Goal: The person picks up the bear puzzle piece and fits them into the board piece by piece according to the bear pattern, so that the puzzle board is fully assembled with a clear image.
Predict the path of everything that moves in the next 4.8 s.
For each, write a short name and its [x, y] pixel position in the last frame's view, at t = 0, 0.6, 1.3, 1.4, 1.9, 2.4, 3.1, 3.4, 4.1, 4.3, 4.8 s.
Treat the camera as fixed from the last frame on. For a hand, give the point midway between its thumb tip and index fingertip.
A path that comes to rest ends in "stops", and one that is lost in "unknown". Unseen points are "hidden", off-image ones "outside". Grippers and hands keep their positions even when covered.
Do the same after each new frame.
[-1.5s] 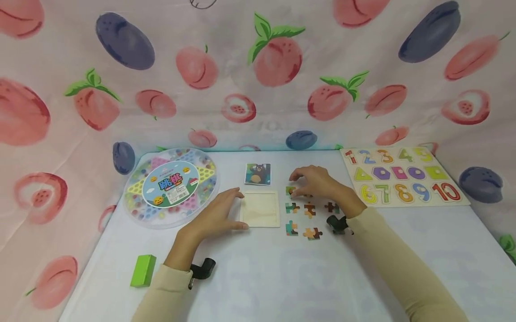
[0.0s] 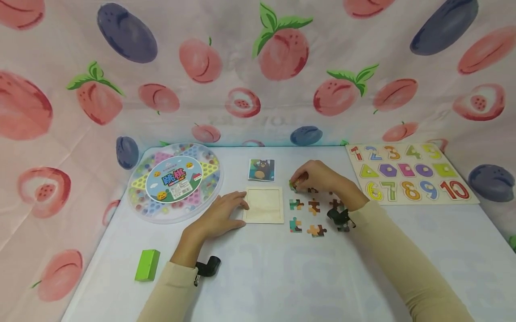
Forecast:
green corner puzzle piece: [293, 185] [272, 185] [259, 194] [258, 194] [252, 193] stops
right hand: [294, 186] [273, 185] [262, 194] [261, 194] [256, 195] [255, 195] [256, 196] [258, 190] [298, 173] [309, 176] [315, 187]

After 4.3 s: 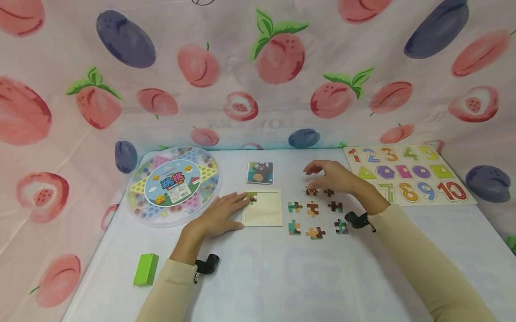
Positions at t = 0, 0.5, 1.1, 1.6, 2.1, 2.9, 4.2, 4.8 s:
bear face puzzle piece: [311, 191] [311, 191] [310, 192] [311, 192] [311, 191] [298, 187] [259, 196] [261, 196]
right hand: [307, 179] [314, 189] [312, 192] [312, 194] [312, 194] [297, 189] [260, 198] [261, 200]

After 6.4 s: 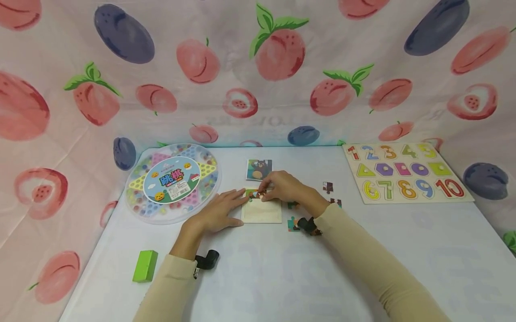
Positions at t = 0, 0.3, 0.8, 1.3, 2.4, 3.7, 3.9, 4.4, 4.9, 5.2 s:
dark purple corner puzzle piece: [328, 186] [328, 186] [328, 186] [328, 186] [327, 185] [310, 181] [304, 179] [286, 180] [273, 190] [272, 191]
right hand: [261, 196] [269, 188] [305, 175] [325, 180] [323, 187] [309, 183] [303, 181] [285, 182] [272, 191] [271, 195]

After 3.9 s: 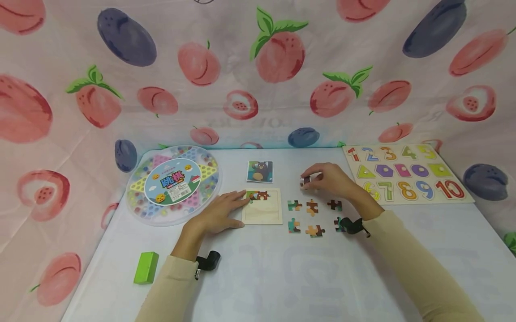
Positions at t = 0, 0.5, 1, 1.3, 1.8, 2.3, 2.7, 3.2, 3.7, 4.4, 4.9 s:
dark purple corner puzzle piece: [305, 181] [286, 181] [273, 191] stops
right hand: [303, 183] [285, 183] [273, 193] [271, 196] [271, 198] [271, 198] [271, 198] [272, 198] [276, 195] [294, 202] [296, 206]

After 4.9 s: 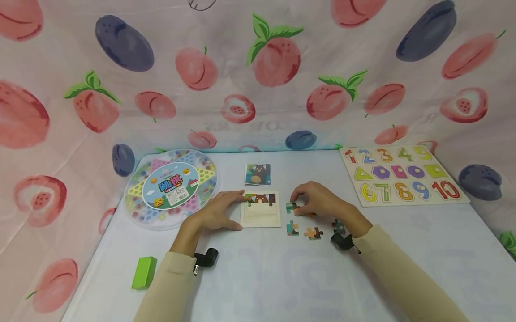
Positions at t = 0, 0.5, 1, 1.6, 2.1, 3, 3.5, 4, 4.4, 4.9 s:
teal and green edge puzzle piece: [291, 207] [291, 208] [290, 208] [282, 204] [269, 205] [250, 207] stops
right hand: [294, 209] [294, 210] [294, 211] [285, 204] [273, 206] [252, 208] stops

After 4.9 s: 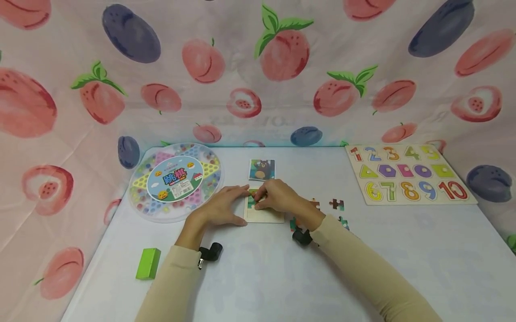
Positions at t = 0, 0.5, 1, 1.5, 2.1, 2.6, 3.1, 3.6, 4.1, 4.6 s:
brown and orange bear belly puzzle piece: [314, 203] [314, 203] [314, 203] [314, 203] [314, 206] [314, 205] [312, 203] [307, 194] [289, 192] [272, 199]
right hand: [256, 206] [266, 198] [296, 194] [311, 203] [311, 207] [311, 209] [310, 207] [304, 197] [289, 195] [272, 200]

